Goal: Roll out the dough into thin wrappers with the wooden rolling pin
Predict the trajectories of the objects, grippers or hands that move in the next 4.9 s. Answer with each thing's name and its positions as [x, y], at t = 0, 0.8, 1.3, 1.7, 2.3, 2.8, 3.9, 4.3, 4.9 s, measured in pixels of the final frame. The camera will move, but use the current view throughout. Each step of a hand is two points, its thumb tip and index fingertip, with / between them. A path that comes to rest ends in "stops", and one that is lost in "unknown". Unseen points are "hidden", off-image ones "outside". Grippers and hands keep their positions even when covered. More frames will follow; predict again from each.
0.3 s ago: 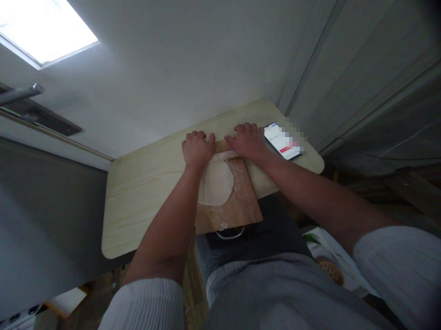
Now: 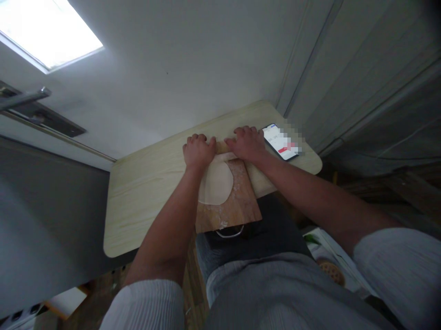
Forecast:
wooden rolling pin: [224, 157] [226, 162] [230, 167] [235, 173] [237, 186] [237, 193] [234, 171] [233, 165] [230, 158]
left hand: [213, 138]/[207, 141] [214, 149]/[208, 143] [217, 161]/[212, 155] [220, 174]/[213, 163] [224, 195]/[216, 178] [226, 209]/[217, 189] [223, 168]/[215, 156] [222, 156]/[218, 149] [224, 140]/[218, 135]
right hand: [228, 140]/[237, 133] [234, 148]/[238, 139] [236, 158]/[239, 153] [240, 174]/[244, 161] [247, 201]/[249, 178] [251, 217]/[253, 191] [235, 174]/[245, 154] [233, 162]/[241, 146] [231, 145]/[240, 132]

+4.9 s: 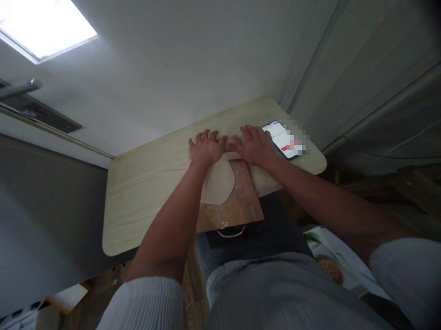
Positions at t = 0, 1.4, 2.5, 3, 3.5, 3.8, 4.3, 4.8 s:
wooden rolling pin: [232, 156] [238, 169] [242, 189] [242, 192] [243, 190] [236, 186] stops
left hand: [226, 137]/[219, 132] [228, 167]/[216, 154] [236, 213]/[222, 191] [237, 219]/[224, 198] [228, 205]/[223, 191] [215, 165]/[210, 158] [221, 168]/[214, 157] [224, 172]/[217, 160]
right hand: [233, 142]/[242, 128] [239, 173]/[246, 155] [256, 209]/[256, 185] [258, 214]/[258, 190] [249, 204]/[249, 184] [245, 200]/[247, 178] [244, 202]/[246, 178] [246, 208]/[248, 183]

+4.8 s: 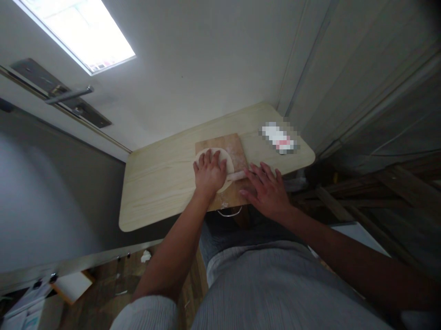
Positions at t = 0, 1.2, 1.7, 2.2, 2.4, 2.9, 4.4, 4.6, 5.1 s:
wooden rolling pin: [237, 175] [245, 181] [242, 177] [236, 172] [234, 168] [234, 167] [246, 182] [247, 184] [244, 189]
left hand: [224, 161]/[219, 152] [228, 177]/[221, 165] [227, 171]/[222, 160] [222, 157]/[219, 151] [219, 150]/[217, 147] [220, 150]/[217, 147] [238, 183]/[230, 171] [239, 187]/[232, 175] [228, 194]/[221, 183]
right hand: [243, 191]/[245, 171] [250, 205]/[252, 183] [248, 194]/[250, 176] [240, 181]/[244, 163] [237, 172]/[241, 156] [238, 169]/[240, 155] [253, 205]/[254, 183] [256, 201]/[258, 183] [258, 196]/[262, 188]

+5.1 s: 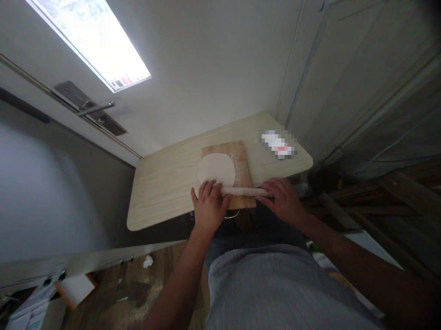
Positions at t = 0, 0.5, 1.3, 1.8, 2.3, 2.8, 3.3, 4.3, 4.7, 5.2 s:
wooden rolling pin: [244, 192] [249, 179] [250, 178] [256, 178] [264, 176] [268, 171] [268, 169] [265, 166] stops
flat round dough wrapper: [217, 172] [217, 172] [217, 172] [217, 172] [217, 172] [217, 172] [217, 172] [217, 172] [226, 170] [229, 167]
left hand: [228, 196]/[222, 185] [229, 200]/[220, 184] [224, 185]/[219, 178] [240, 154]/[239, 146] [245, 149]/[245, 144] [247, 142]/[245, 144] [244, 140]/[242, 143] [254, 120]/[252, 125] [215, 160]/[213, 161] [223, 156]/[221, 155]
right hand: [257, 198]/[261, 190] [263, 190]/[266, 186] [265, 189]/[268, 188] [267, 188]/[271, 186] [273, 184]/[276, 179] [278, 180]/[281, 175] [282, 175]/[283, 177] [275, 176]/[278, 179] [277, 181]/[280, 188] [275, 183]/[277, 190]

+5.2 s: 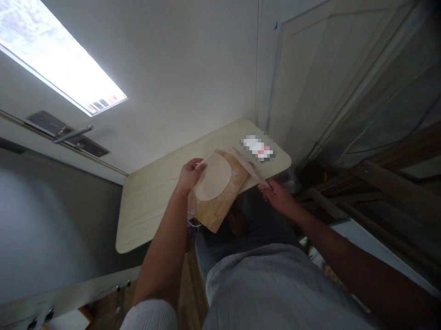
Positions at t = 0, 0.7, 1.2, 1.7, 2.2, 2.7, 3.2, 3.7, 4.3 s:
wooden rolling pin: [251, 170] [245, 174] [238, 184] [239, 192] [246, 190] [249, 187] [251, 184] [246, 180] [223, 198]
flat round dough wrapper: [212, 177] [215, 187] [209, 186] stops
left hand: [206, 167]/[205, 165] [203, 173]/[203, 171] [202, 169]/[203, 168] [211, 168]/[211, 165] [235, 164]/[236, 159] [240, 158]/[238, 156] [243, 151]/[237, 153] [210, 158]/[211, 157] [201, 204]/[202, 198]
right hand: [259, 186]/[263, 192] [259, 190]/[263, 195] [253, 199]/[258, 204] [256, 205]/[262, 210] [259, 202]/[262, 206] [262, 196]/[263, 197] [265, 188]/[266, 194] [261, 193]/[263, 199] [235, 209]/[239, 214]

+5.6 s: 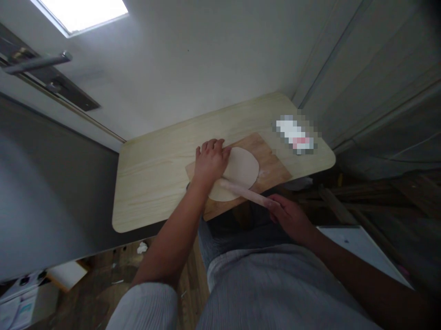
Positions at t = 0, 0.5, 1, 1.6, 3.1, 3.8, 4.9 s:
wooden rolling pin: [244, 192] [245, 196] [254, 196] [254, 196] [255, 197] [255, 188] [255, 185]
left hand: [230, 149]/[226, 142] [224, 150]/[221, 149] [228, 156]/[226, 152] [231, 159]/[230, 148] [230, 160]/[228, 151] [236, 150]/[233, 143] [229, 141]/[227, 139]
right hand: [266, 200]/[267, 212] [263, 207]/[267, 217] [271, 207]/[275, 216] [271, 209]/[274, 216] [268, 210]/[270, 210] [275, 197]/[271, 197] [269, 198]/[268, 199]

